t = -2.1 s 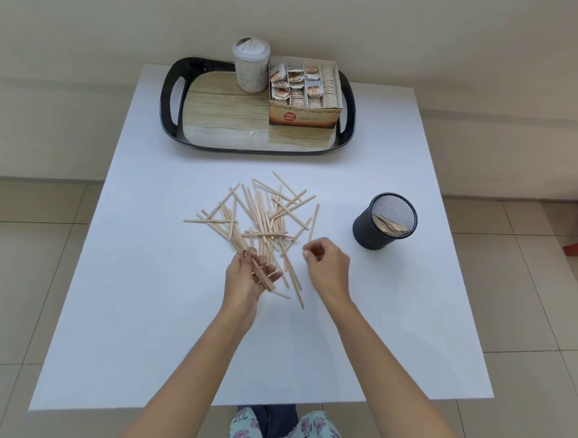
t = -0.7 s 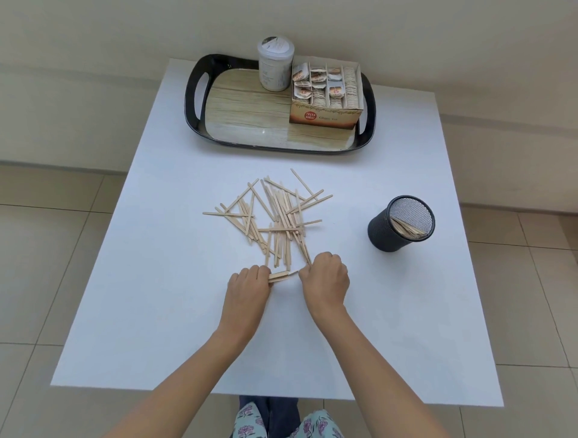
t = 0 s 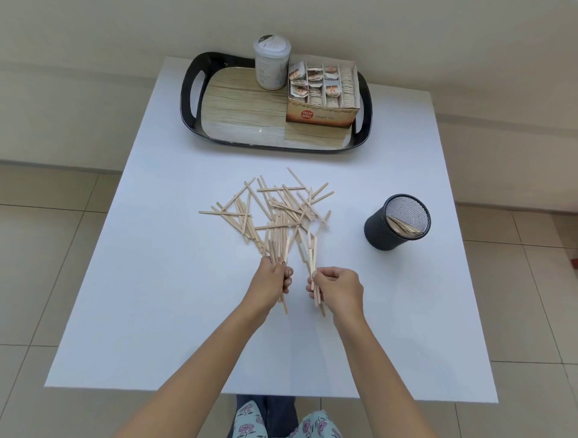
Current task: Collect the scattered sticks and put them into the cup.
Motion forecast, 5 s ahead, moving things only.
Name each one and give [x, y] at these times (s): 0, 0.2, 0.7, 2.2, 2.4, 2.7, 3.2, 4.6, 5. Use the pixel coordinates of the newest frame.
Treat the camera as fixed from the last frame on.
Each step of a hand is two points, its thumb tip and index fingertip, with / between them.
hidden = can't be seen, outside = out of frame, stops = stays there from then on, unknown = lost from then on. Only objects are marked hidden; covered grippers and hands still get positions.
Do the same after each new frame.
bunch of wooden sticks: [278, 262] [281, 258] [286, 262] hidden [296, 266] [304, 262] [293, 279] [284, 284] [284, 285]
left hand: [279, 262]/[286, 267] [285, 268]/[296, 266] [295, 253]/[298, 264] unknown
right hand: [318, 277]/[311, 278] [308, 280]/[306, 281] [296, 280]/[292, 275] unknown

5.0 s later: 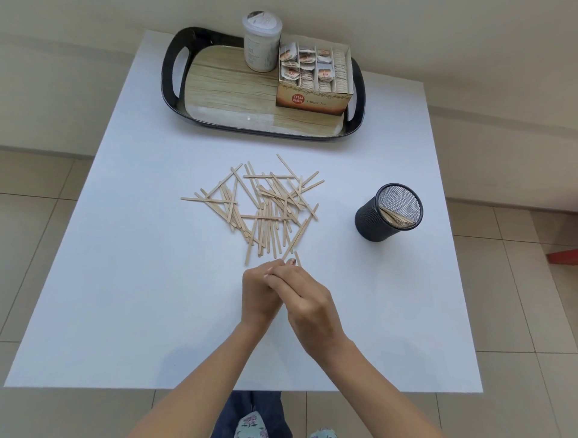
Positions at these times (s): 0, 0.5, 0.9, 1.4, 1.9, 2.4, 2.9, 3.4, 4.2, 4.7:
bunch of wooden sticks: [271, 275] [269, 279] [269, 282] [269, 280] [296, 272] [447, 209] [396, 210] [393, 212] hidden hidden
right hand: [286, 280]/[274, 273] [273, 287]/[269, 258] [271, 297]/[265, 269] [285, 291]/[268, 270] [319, 280]/[302, 271] [469, 216]/[468, 209] [400, 216]/[393, 211] [403, 203]/[404, 203] [393, 209]/[392, 207] [390, 211]/[389, 215]

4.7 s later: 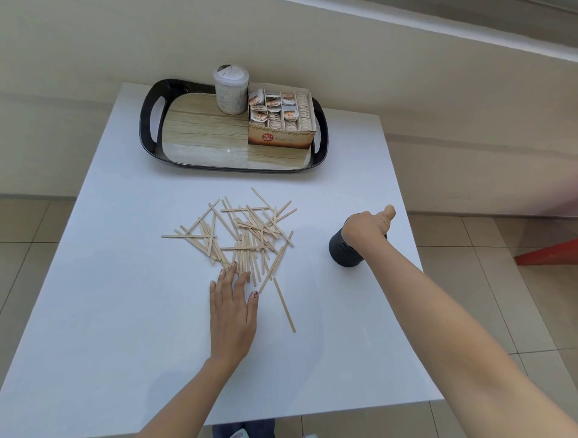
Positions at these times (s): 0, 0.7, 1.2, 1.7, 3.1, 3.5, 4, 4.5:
left hand: [252, 292]/[248, 273] [250, 291]/[249, 274] [249, 291]/[248, 275] [248, 291]/[248, 275] [199, 272]/[202, 267] [222, 281]/[222, 272] [244, 275]/[245, 262] [224, 275]/[236, 265]
right hand: [356, 233]/[357, 237] [371, 249]/[366, 248] [374, 245]/[365, 250] [375, 245]/[368, 247] [295, 302]/[294, 306] [294, 271]/[292, 277] [272, 251]/[274, 260] [253, 259]/[268, 257]

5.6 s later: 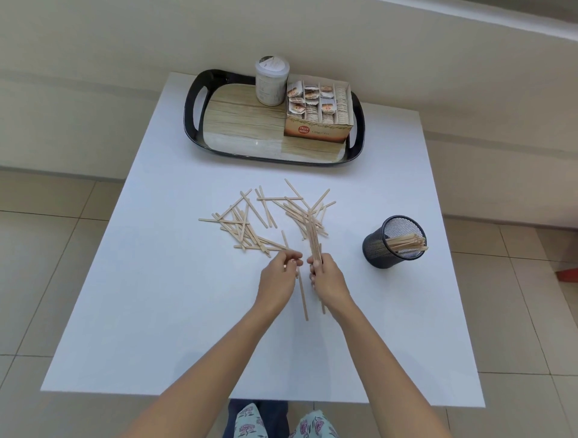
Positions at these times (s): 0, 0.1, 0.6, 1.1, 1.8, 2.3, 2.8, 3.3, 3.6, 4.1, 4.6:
bunch of wooden sticks: [315, 253] [314, 245] [315, 245] [316, 255] [317, 263] [260, 279] [235, 276] [221, 251] [214, 241] [215, 237] [224, 243]
left hand: [290, 260]/[301, 254] [298, 252]/[302, 242] [318, 248]/[327, 241] [318, 259]/[326, 244] [318, 261]/[333, 255] [252, 261]/[264, 268] [243, 260]/[239, 264] [221, 239]/[232, 235] [211, 228]/[221, 226] [214, 227]/[224, 223] [222, 230]/[232, 228]
right hand: [318, 261]/[307, 263] [315, 259]/[304, 261] [310, 246]/[297, 248] [306, 252]/[296, 254] [307, 265]/[295, 273] [305, 292]/[314, 287] [322, 293]/[320, 296] [270, 235]/[268, 233] [258, 224]/[258, 224] [253, 230]/[253, 225] [264, 231]/[256, 235]

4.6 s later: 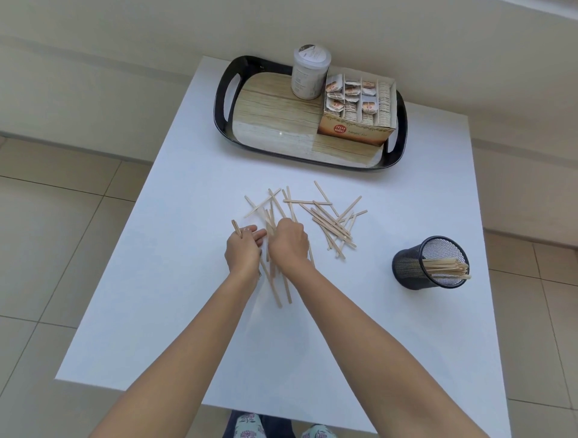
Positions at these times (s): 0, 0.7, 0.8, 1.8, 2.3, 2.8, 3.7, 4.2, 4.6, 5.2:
bunch of wooden sticks: [246, 246] [277, 243] [278, 244] [299, 258] [313, 287] [313, 291] [313, 293] [340, 301] [466, 278] [446, 266]
left hand: [244, 231]/[255, 229] [291, 229]/[301, 240] [289, 229]/[298, 237] [320, 249]/[305, 275] [338, 280]/[320, 301] [329, 280]/[326, 294] [328, 285]/[325, 299] [350, 300]/[332, 308] [369, 299]/[367, 273] [343, 303]/[353, 296]
right hand: [288, 236]/[279, 240] [288, 247]/[282, 245] [286, 245]/[281, 245] [336, 242]/[311, 233] [314, 308]/[305, 276] [308, 304]/[307, 277] [313, 307]/[308, 276] [360, 311]/[348, 300] [502, 287]/[504, 282] [453, 275]/[446, 266]

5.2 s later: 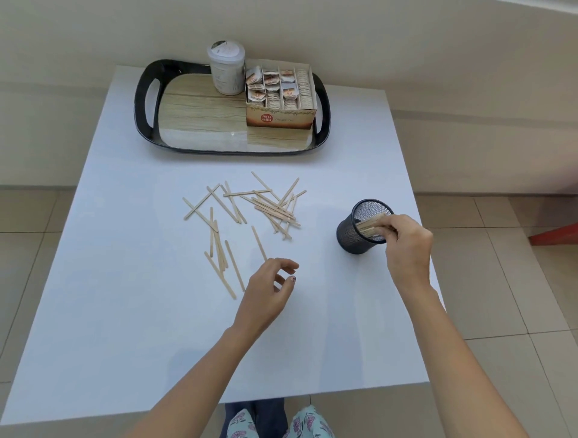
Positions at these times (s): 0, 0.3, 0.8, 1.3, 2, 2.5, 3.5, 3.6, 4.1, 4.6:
bunch of wooden sticks: [274, 210] [274, 210] [274, 210] [274, 210] [274, 210] [274, 210] [262, 211] [264, 212] [276, 218] [280, 242]
left hand: [291, 278]/[298, 269] [288, 276]/[298, 268] [282, 278]/[296, 271] [275, 279]/[293, 272] [267, 281]/[290, 275] [220, 261]/[218, 253] [215, 253]/[204, 245] [215, 252]/[205, 244] [254, 234]/[257, 221] [275, 245]/[286, 229]
right hand: [382, 231]/[374, 223] [376, 232]/[370, 231] [375, 219]/[366, 226] [366, 224]/[379, 237] [370, 223]/[376, 233] [308, 222]/[306, 213] [283, 216]/[280, 210] [285, 220]/[283, 210] [282, 238]/[272, 234] [271, 236]/[258, 250]

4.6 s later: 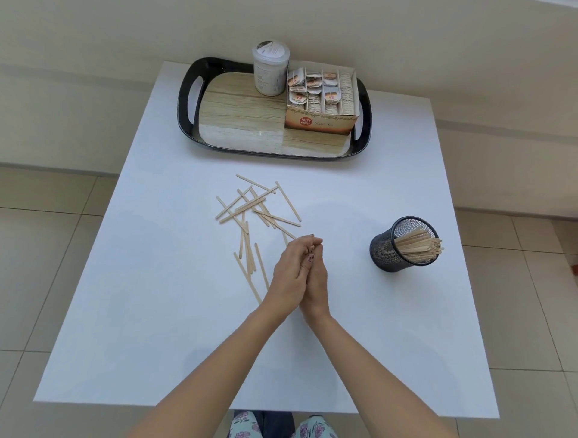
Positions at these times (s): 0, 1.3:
bunch of wooden sticks: [312, 251] [231, 249]
left hand: [308, 254]/[319, 239] [224, 242]/[234, 242]
right hand: [303, 244]/[287, 256] [260, 211]/[280, 200]

